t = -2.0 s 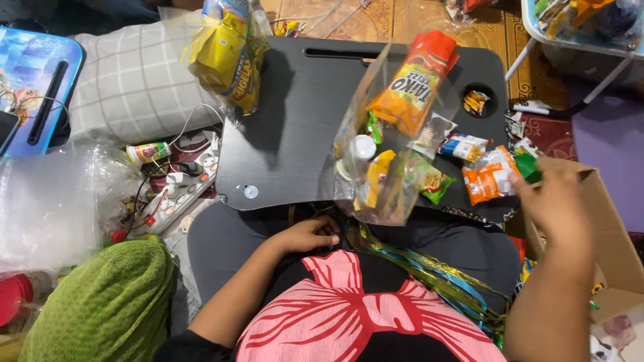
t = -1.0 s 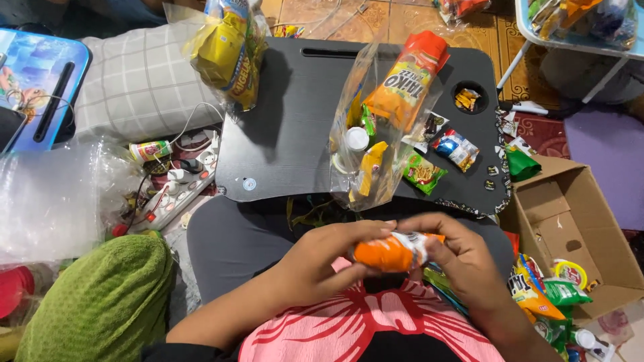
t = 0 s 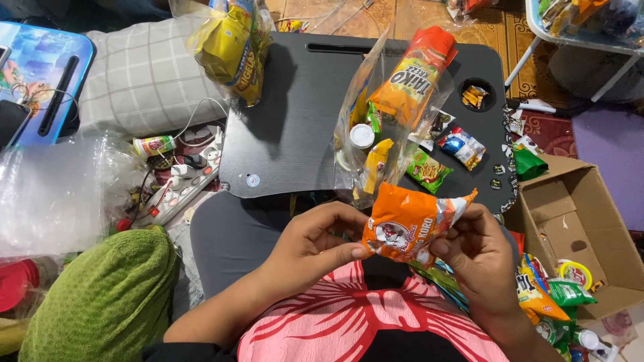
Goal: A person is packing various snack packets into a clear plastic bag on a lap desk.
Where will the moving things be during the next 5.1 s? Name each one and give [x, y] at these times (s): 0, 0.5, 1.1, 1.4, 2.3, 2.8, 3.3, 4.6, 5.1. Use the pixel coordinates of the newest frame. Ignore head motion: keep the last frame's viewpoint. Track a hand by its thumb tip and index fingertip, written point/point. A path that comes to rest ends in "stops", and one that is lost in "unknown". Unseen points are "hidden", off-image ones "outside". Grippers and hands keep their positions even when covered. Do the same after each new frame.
orange Kacang Koro snack packet: [413, 224] [407, 224] [405, 219] [405, 224] [388, 251] [385, 245] [392, 240] [397, 252] [404, 255]
left hand: [364, 251]/[368, 226] [362, 252]/[357, 232] [351, 248]/[344, 236] [350, 247]/[340, 241] [353, 232]/[355, 234] [345, 218]/[340, 226] [354, 239]/[358, 231] [381, 267]/[394, 232] [380, 268]/[397, 229]
right hand: [434, 243]/[445, 219] [425, 271]/[446, 211] [450, 263]/[450, 216] [451, 260]/[455, 223] [432, 248]/[440, 237] [444, 233]/[438, 232] [434, 240]/[432, 227] [431, 255]/[418, 223] [435, 225]/[435, 228]

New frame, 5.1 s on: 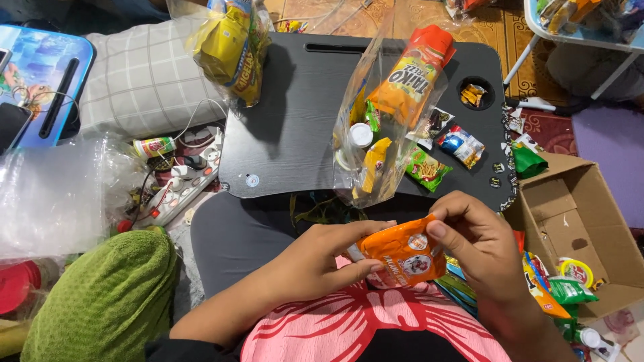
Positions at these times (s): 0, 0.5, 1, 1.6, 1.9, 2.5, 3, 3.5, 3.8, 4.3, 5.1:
orange Kacang Koro snack packet: [401, 253] [401, 254] [398, 237] [415, 248] [538, 129] [364, 114] [356, 145] [344, 171] [334, 155] [334, 155] [323, 130]
clear plastic bag with snacks: [377, 128] [377, 128] [377, 128] [377, 128] [377, 128] [368, 143] [372, 137] [371, 125] [372, 130] [386, 130] [352, 110]
left hand: [377, 267]/[393, 228] [379, 265]/[395, 229] [375, 274]/[378, 212] [371, 275]/[382, 223] [328, 206]/[331, 185] [324, 152]/[326, 172] [350, 144]/[325, 162] [345, 138]/[319, 155] [332, 129]/[327, 166] [353, 207]/[319, 162] [338, 169]/[323, 118]
right hand: [432, 224]/[432, 226] [434, 225]/[425, 214] [430, 235]/[431, 217] [449, 271]/[462, 214] [576, 171]/[595, 139] [383, 122]/[378, 104] [364, 148]/[363, 143] [338, 155]/[345, 161] [361, 136]/[374, 139] [475, 143]/[489, 120] [472, 162]/[479, 148]

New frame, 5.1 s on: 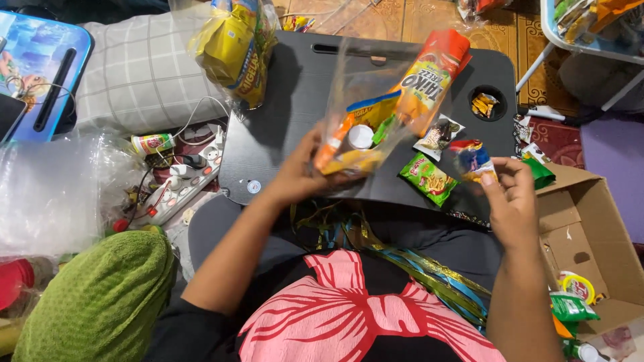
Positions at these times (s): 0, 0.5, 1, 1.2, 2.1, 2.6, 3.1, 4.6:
orange Kacang Koro snack packet: [333, 143] [326, 113] stops
small blue and red snack packet: [473, 161] [420, 197] [383, 225] [381, 225] [387, 234] [397, 234] [395, 234] [388, 234]
clear plastic bag with snacks: [364, 121] [354, 109] stops
left hand: [346, 180]/[331, 125] [299, 171]/[270, 162] [378, 237]/[384, 206] [376, 239]/[384, 209] [370, 235]/[367, 211] [374, 233]/[372, 207] [370, 231]/[361, 221] [363, 221]/[360, 220]
right hand: [486, 178]/[494, 163] [447, 204]/[432, 192] [395, 241]/[391, 223] [415, 231]/[410, 222] [423, 240]/[423, 249] [420, 238]/[421, 220] [418, 236]/[426, 226] [411, 242]/[416, 226]

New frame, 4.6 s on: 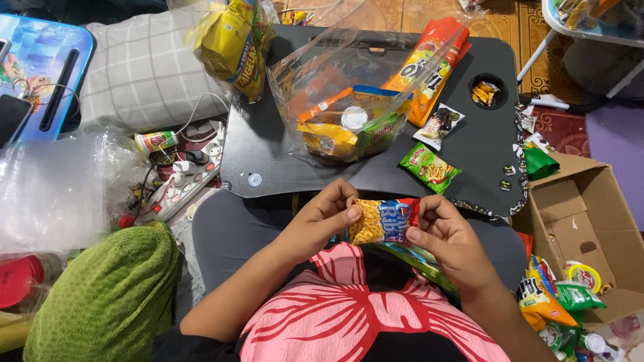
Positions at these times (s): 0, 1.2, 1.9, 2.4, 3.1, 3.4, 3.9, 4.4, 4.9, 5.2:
small blue and red snack packet: [383, 221] [440, 5] [402, 88] [376, 144] [368, 156] [364, 161] stops
large orange Taiko Krezz pouch: [430, 69] [430, 69] [430, 69] [430, 69] [430, 69] [430, 69] [430, 69] [425, 69] [529, 100] [485, 207]
clear plastic bag with snacks: [350, 99] [336, 90] [327, 78] [348, 100] [348, 108] [352, 108] [362, 103] stops
left hand: [359, 209]/[356, 209] [389, 95]/[385, 110] [367, 125]/[384, 109] [337, 170]/[287, 127] [361, 171]/[293, 120] [359, 170]/[294, 123] [357, 175]/[294, 126] [327, 178]/[297, 140] [324, 190]/[309, 168] [386, 261]/[400, 220]
right hand: [408, 230]/[413, 215] outside/[528, 29] [380, 98]/[387, 106] [378, 129]/[373, 137] [342, 136]/[353, 141] [347, 128]/[364, 133] [484, 73]/[477, 69] [416, 128]/[401, 83] [553, 123]/[579, 91] [560, 217]/[545, 177]

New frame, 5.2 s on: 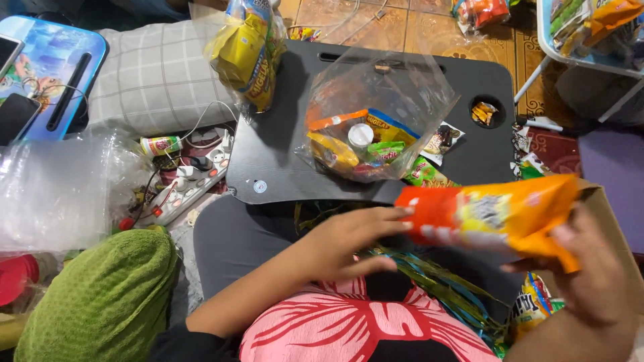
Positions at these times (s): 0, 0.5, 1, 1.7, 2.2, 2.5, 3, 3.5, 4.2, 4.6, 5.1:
large orange Taiko Krezz pouch: [488, 216] [361, 232] [334, 229] [408, 227] [416, 227] [414, 225] [408, 229] [401, 248] [393, 254] [388, 253] [387, 249]
left hand: [391, 266]/[406, 227] [376, 284]/[386, 253] [324, 246]/[341, 201] [314, 223]/[325, 200] [334, 224]/[327, 222] [322, 217]/[316, 221] [319, 226]/[309, 229] [382, 283]/[393, 241] [379, 266]/[369, 257] [377, 268]/[361, 255] [380, 275]/[369, 243]
right hand: [557, 230]/[542, 192] [430, 301]/[401, 256] [451, 278]/[442, 205] [473, 253]/[474, 208] [481, 258]/[484, 205] [477, 251]/[484, 204] [460, 256]/[480, 199] [398, 274]/[424, 230] [393, 283]/[406, 257] [399, 277]/[415, 260] [396, 271]/[406, 225]

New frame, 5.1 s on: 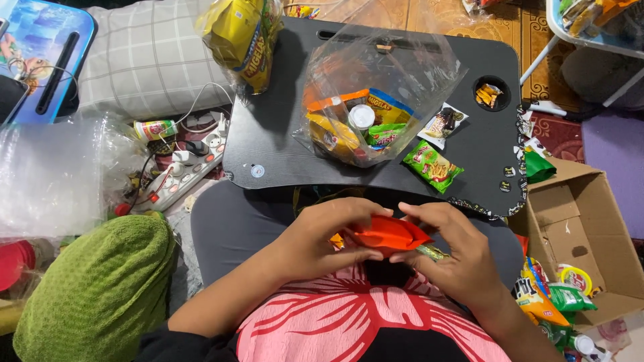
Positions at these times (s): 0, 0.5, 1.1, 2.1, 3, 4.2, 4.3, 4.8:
large orange Taiko Krezz pouch: [385, 235] [385, 240] [385, 237] [396, 250] [394, 233] outside [312, 7] [371, 38]
clear plastic bag with snacks: [377, 98] [377, 98] [377, 98] [377, 98] [377, 98] [366, 116] [364, 121] [361, 119]
left hand: [378, 262]/[367, 230] [380, 247]/[380, 216] [382, 250]/[381, 211] [342, 231]/[351, 200] [375, 251]/[377, 192] [321, 76]/[315, 63] [315, 79]/[300, 79] [311, 78]/[315, 48]
right hand: [394, 257]/[405, 211] [399, 249]/[406, 227] [402, 247]/[405, 221] [486, 257]/[478, 261] [414, 280]/[397, 197] [338, 41]/outside [341, 55]/outside [398, 90]/outside

